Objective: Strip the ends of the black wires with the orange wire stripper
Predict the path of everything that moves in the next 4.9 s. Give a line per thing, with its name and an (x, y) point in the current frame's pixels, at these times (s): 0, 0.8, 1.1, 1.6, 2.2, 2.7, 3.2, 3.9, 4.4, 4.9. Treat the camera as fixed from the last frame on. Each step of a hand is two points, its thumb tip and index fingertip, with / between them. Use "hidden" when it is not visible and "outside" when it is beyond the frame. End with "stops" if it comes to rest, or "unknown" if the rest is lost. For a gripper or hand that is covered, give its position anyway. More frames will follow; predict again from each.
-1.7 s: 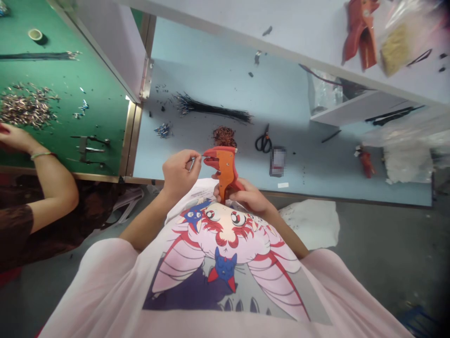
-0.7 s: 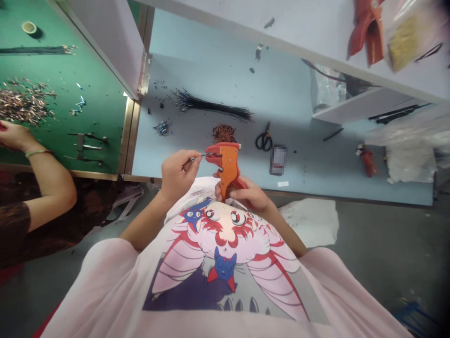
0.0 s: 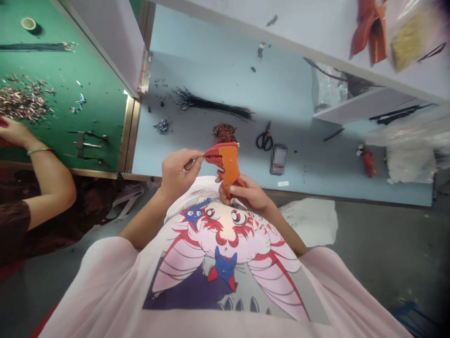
orange wire stripper: (229, 164) (238, 146) (214, 170) (198, 167) (198, 167) (198, 167) (198, 167) (198, 167) (200, 166) (226, 151)
short black wire: (200, 157) (193, 150) (186, 149) (192, 154) (204, 162) (181, 152) (198, 158) (183, 159) (187, 152) (186, 138)
left hand: (202, 159)/(203, 158) (192, 152)/(194, 150) (185, 152)/(187, 151) (191, 156)/(192, 156) (194, 162)/(197, 164) (182, 153)/(182, 155) (196, 159)/(195, 160) (185, 159)/(183, 161) (189, 154)/(187, 154) (186, 142)/(186, 141)
right hand: (228, 189)/(220, 182) (229, 173)/(225, 162) (222, 175)/(220, 166) (209, 158)/(206, 157) (217, 159)/(215, 161) (221, 149)/(220, 149) (212, 144)/(209, 147) (218, 157)/(216, 153) (211, 172)/(212, 165) (232, 172)/(215, 166)

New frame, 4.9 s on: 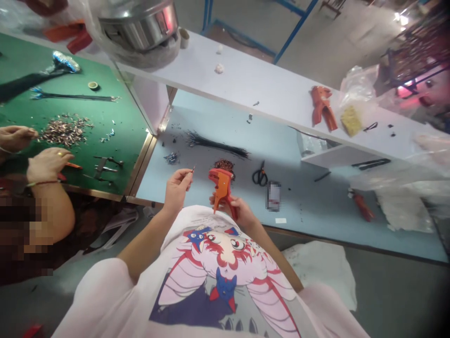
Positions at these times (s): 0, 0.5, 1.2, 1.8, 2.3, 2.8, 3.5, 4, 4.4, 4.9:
orange wire stripper: (222, 186) (211, 193) (218, 206) (225, 198) (227, 187) (219, 181) (204, 193) stops
short black wire: (193, 170) (196, 175) (200, 183) (202, 184) (206, 179) (192, 171) (205, 179) (171, 164) (200, 179) (196, 183)
left hand: (193, 174)/(192, 173) (195, 177)/(197, 176) (198, 185)/(201, 183) (201, 186)/(202, 185) (206, 179)/(207, 180) (192, 173)/(193, 172) (204, 182)/(203, 184) (168, 165)/(168, 165) (198, 182)/(198, 182) (195, 185)/(194, 186)
right hand: (229, 203)/(215, 196) (224, 204)/(213, 202) (226, 216)/(212, 212) (223, 218)/(216, 213) (220, 202)/(222, 206) (214, 194)/(216, 189) (214, 179)/(209, 180) (226, 177)/(223, 177) (203, 181)/(203, 176) (219, 173)/(214, 180)

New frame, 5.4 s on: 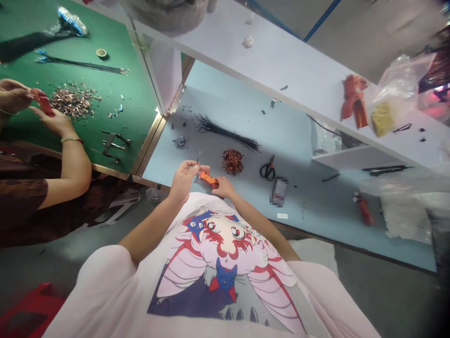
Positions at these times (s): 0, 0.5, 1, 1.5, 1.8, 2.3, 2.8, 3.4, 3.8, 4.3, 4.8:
orange wire stripper: (208, 179) (238, 178) (233, 179) (238, 180) (238, 181) (238, 183) (237, 182) (241, 180) stops
short black wire: (198, 163) (216, 164) (215, 166) (216, 169) (217, 169) (218, 170) (216, 170) (214, 169) (227, 184) (230, 184) (229, 181)
left hand: (201, 165)/(197, 165) (214, 167)/(215, 165) (214, 167)/(214, 167) (213, 171)/(216, 170) (214, 171)/(216, 171) (215, 173)/(216, 170) (215, 174)/(216, 173) (209, 173)/(211, 171) (228, 186)/(226, 185) (233, 188)/(230, 187) (232, 184)/(230, 184)
right hand: (214, 190)/(214, 183) (239, 192)/(227, 186) (233, 200)/(223, 189) (236, 204)/(226, 193) (236, 206)/(225, 195) (237, 208)/(225, 196) (237, 208)/(224, 197) (238, 204)/(228, 193) (240, 206)/(229, 195) (242, 201)/(232, 198) (241, 195)/(233, 195)

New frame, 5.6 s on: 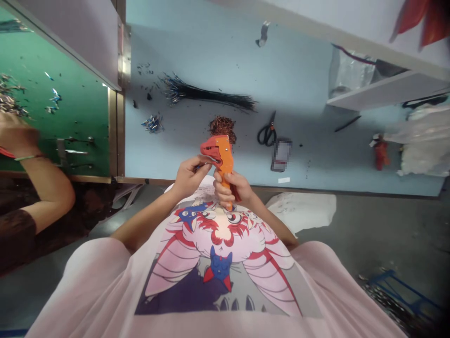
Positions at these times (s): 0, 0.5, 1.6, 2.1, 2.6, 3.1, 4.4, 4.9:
orange wire stripper: (224, 158) (221, 148) (234, 156) (225, 164) (269, 175) (269, 175) (269, 165) (261, 175)
short black wire: (211, 163) (212, 146) (197, 172) (223, 175) (239, 177) (245, 182) (223, 187) (231, 182)
left hand: (211, 166)/(214, 165) (213, 148)/(213, 150) (203, 173)/(196, 173) (230, 181)/(218, 177) (244, 183)/(237, 181) (244, 187)/(242, 186) (227, 192)/(223, 187) (233, 187)/(229, 183)
right hand: (225, 175)/(222, 183) (222, 150)/(217, 153) (232, 172)/(235, 167) (232, 173)/(232, 166) (242, 179)/(233, 173) (251, 184)/(246, 187) (270, 180)/(254, 165) (255, 191)/(249, 178)

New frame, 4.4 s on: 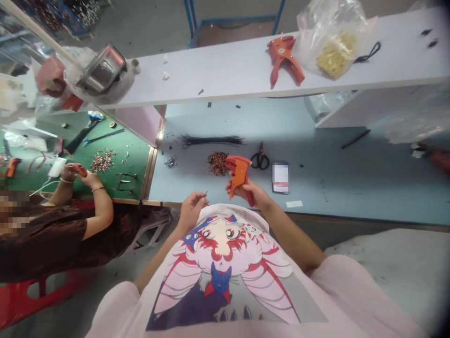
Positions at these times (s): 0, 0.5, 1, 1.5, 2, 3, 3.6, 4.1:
orange wire stripper: (239, 175) (233, 183) (228, 191) (227, 194) (228, 193) (221, 189) (221, 185) (224, 185)
short black wire: (204, 195) (202, 185) (199, 185) (202, 188) (204, 187) (201, 183) (199, 181) (192, 180)
left hand: (205, 198)/(205, 196) (202, 188)/(203, 187) (197, 189)/(199, 186) (201, 190)/(203, 188) (205, 189)/(205, 188) (201, 185)/(201, 184) (200, 183)/(200, 182) (193, 182)/(194, 182)
right hand: (241, 186)/(229, 177) (228, 196)/(227, 189) (227, 217)/(219, 200) (227, 218)/(218, 203) (226, 216)/(219, 205) (218, 209)/(219, 206) (221, 198)/(219, 195) (223, 203)/(220, 196)

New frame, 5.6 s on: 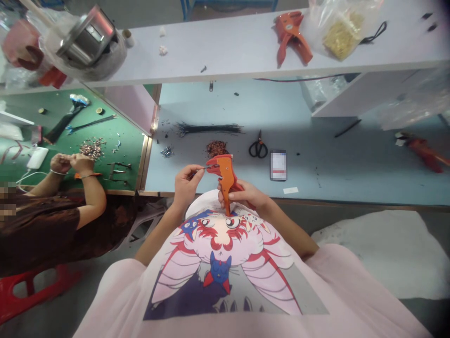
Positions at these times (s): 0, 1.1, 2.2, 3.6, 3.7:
orange wire stripper: (226, 174) (222, 172) (234, 183) (230, 174) (230, 174)
short black wire: (204, 168) (201, 168) hidden (221, 164) (217, 167)
right hand: (228, 197)/(221, 189) (221, 188)/(225, 191) (241, 187)/(241, 182) (230, 162)/(226, 164) (235, 160)/(230, 161)

